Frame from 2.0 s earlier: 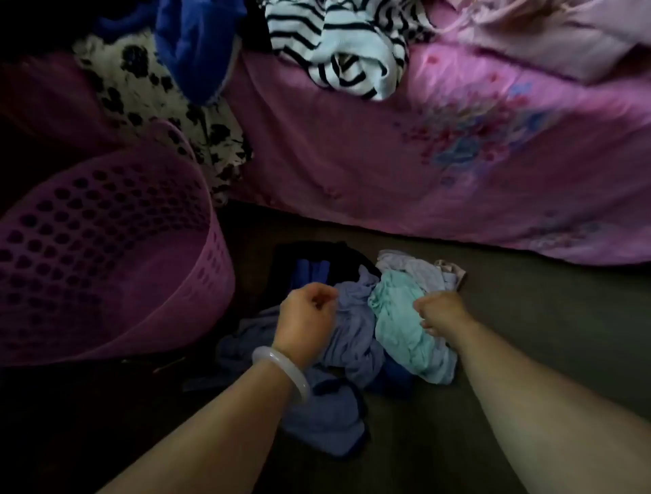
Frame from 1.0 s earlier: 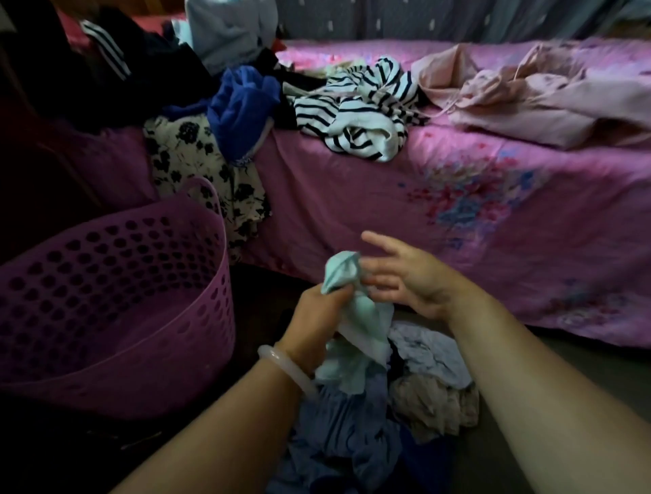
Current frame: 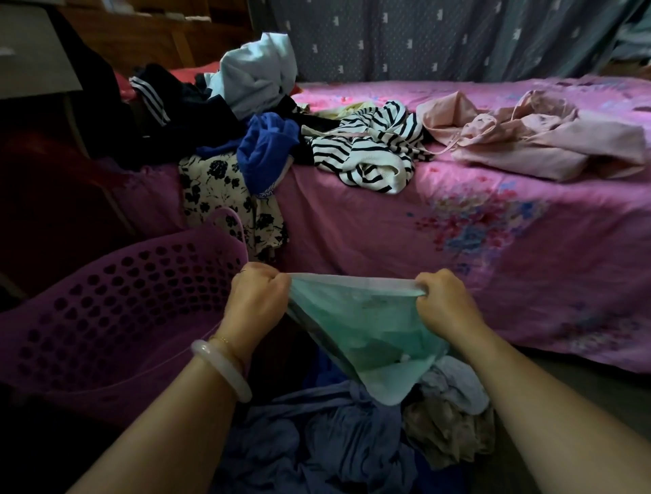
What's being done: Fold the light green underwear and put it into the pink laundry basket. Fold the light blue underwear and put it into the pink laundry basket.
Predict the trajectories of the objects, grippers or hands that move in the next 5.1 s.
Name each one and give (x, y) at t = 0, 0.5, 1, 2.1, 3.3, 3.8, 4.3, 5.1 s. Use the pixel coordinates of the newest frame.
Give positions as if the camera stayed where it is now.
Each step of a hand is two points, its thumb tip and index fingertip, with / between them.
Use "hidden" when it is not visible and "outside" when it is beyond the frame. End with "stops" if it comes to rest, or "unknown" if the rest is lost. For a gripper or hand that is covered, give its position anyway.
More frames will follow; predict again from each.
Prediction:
light green underwear: (366, 328) (349, 362) (356, 334) (335, 355) (178, 303) (179, 389) (179, 389) hidden
light blue short-sleeved shirt: (341, 433) (341, 433) (341, 433) (341, 433) (341, 433) (341, 433) (348, 408) (319, 330)
left hand: (285, 278)/(276, 301) (235, 279)/(259, 270) (290, 343)/(292, 334) (350, 337)/(364, 296) (142, 288)/(133, 289) (292, 301)/(292, 289) (356, 372)/(352, 359) (282, 232)/(322, 242)
right hand: (431, 295)/(417, 297) (406, 369)/(380, 306) (446, 299)/(427, 276) (342, 323)/(328, 294) (170, 291)/(186, 257) (361, 357)/(365, 353) (368, 354)/(369, 354) (332, 297)/(324, 285)

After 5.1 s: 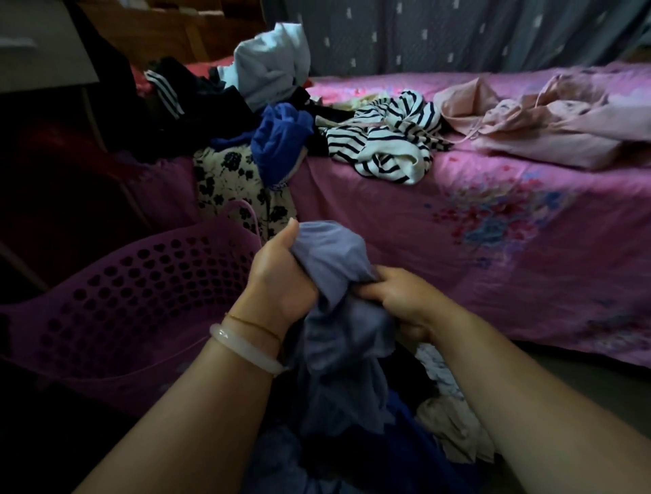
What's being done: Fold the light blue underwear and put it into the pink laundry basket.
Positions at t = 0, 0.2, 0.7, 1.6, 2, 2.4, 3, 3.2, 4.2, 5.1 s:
light blue short-sleeved shirt: (338, 321) (341, 332) (363, 326) (359, 331) (375, 333) (349, 353) (375, 320) (374, 322) (379, 290) (320, 273)
left hand: (298, 221)/(339, 232) (348, 273)/(352, 275) (323, 277)/(337, 279) (333, 300)/(326, 282) (281, 280)/(300, 283) (351, 267)/(357, 261) (300, 291)/(306, 295) (328, 262)/(335, 265) (371, 343)/(370, 315) (336, 352)/(341, 336)
right hand: (350, 288)/(341, 277) (369, 263)/(357, 267) (400, 254)/(404, 258) (382, 236)/(381, 240) (420, 250)/(419, 241) (343, 298)/(326, 268) (419, 227)/(416, 248) (383, 221)/(376, 241) (378, 214)/(371, 209) (334, 250)/(320, 256)

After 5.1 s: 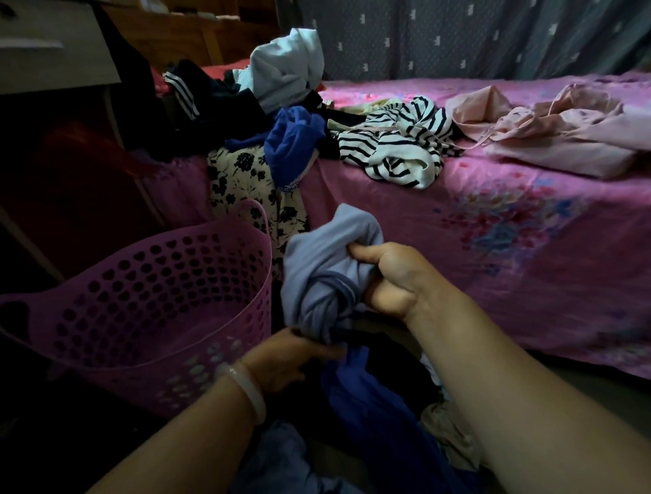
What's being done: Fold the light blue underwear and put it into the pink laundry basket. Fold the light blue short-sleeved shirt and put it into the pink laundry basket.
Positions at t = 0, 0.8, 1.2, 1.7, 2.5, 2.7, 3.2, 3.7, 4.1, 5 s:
light blue short-sleeved shirt: (328, 273) (218, 247) (175, 343) stops
light blue underwear: (283, 463) (283, 463) (283, 463) (292, 493) (373, 371) (346, 372) (368, 343) (370, 310) (366, 321) (343, 337)
left hand: (342, 351)/(346, 336) (193, 229)/(207, 234) (174, 273)/(175, 269) (277, 292)/(279, 285) (335, 287)/(344, 294) (353, 270)/(363, 282) (346, 297)/(345, 288) (326, 236)/(325, 237) (311, 261)/(334, 239) (327, 236)/(339, 229)
right hand: (343, 250)/(329, 256) (242, 229)/(239, 232) (268, 272)/(267, 264) (290, 457)/(292, 455) (366, 297)/(354, 312) (365, 290)/(359, 292) (368, 270)/(376, 261) (385, 210)/(364, 214) (381, 224)/(385, 214) (354, 323)/(334, 296)

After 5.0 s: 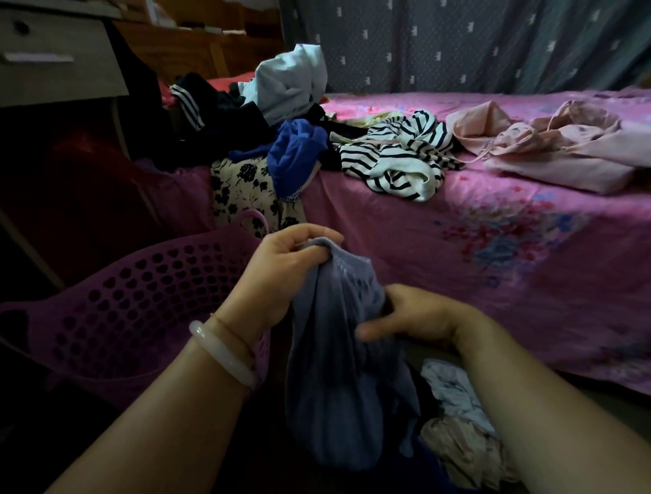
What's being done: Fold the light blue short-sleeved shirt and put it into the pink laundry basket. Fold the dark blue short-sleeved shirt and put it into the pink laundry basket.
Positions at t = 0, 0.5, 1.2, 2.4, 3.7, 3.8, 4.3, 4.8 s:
light blue underwear: (344, 351) (365, 357) (327, 365) (159, 233) hidden hidden hidden hidden
dark blue short-sleeved shirt: (422, 474) (422, 474) (422, 474) (422, 474) (397, 431) (405, 425) (390, 316) (361, 332)
left hand: (328, 248)/(340, 242) (345, 308)/(354, 295) (332, 281)/(339, 286) (145, 216)/(181, 218) (361, 371)/(361, 359) (359, 376)/(358, 360) (386, 369)/(347, 284) (317, 289)/(324, 286)
right hand: (354, 336)/(335, 309) (364, 262)/(348, 278) (313, 333)/(329, 282) (211, 235)/(200, 233) (401, 444)/(398, 437) (386, 410)/(392, 408) (416, 244)/(395, 244) (432, 218)/(416, 222)

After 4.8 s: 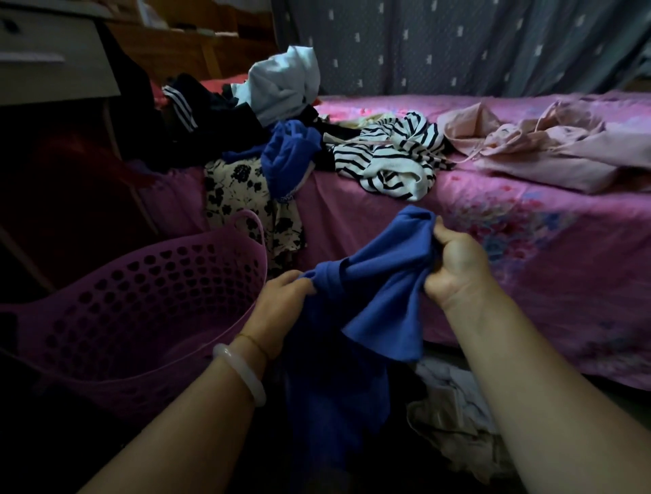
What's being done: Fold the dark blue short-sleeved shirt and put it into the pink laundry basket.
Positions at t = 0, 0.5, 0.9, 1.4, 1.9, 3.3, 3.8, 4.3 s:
dark blue short-sleeved shirt: (356, 321) (361, 340) (368, 341) (394, 326) (376, 357) (361, 320) (363, 289) (369, 317)
left hand: (312, 288)/(319, 285) (273, 260)/(299, 252) (330, 255)/(348, 271) (314, 295)/(316, 307) (308, 260)/(286, 279) (317, 219)/(326, 210) (326, 195)/(355, 200) (296, 218)/(313, 232)
right hand: (425, 216)/(409, 221) (372, 261)/(389, 256) (358, 258)/(353, 255) (412, 216)/(410, 230) (433, 242)/(452, 260) (389, 312)/(369, 290) (374, 209)/(376, 225) (357, 276)/(344, 274)

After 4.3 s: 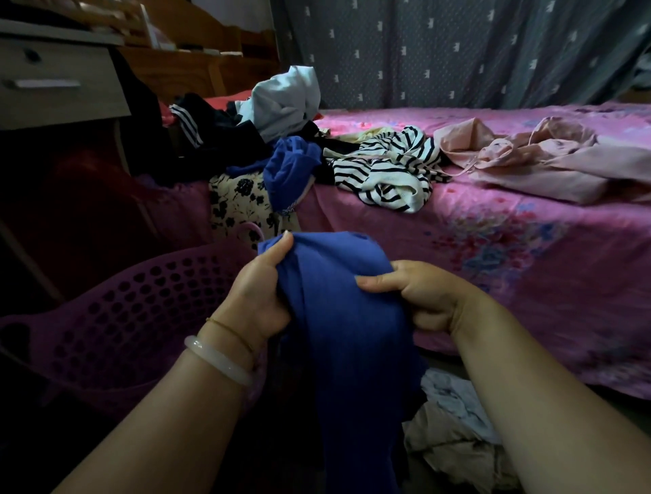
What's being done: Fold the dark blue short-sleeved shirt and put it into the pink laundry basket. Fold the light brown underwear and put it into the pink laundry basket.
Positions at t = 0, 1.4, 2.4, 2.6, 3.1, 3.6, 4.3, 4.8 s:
dark blue short-sleeved shirt: (351, 326) (363, 375) (342, 319) (331, 314) (292, 300) (159, 251) hidden hidden
light brown underwear: (458, 448) (458, 448) (458, 448) (458, 448) (458, 448) (458, 448) (458, 448) (459, 435)
left hand: (296, 232)/(312, 244) (354, 323)/(352, 320) (285, 294)/(326, 293) (313, 282)/(334, 287) (284, 272)/(299, 271) (149, 238)/(142, 228) (296, 269)/(289, 250) (407, 367)/(397, 352)
right hand: (353, 287)/(341, 285) (342, 329)/(337, 265) (368, 250)/(341, 270) (358, 281)/(350, 288) (330, 272)/(310, 284) (209, 230)/(223, 238) (367, 278)/(359, 269) (451, 431)/(464, 428)

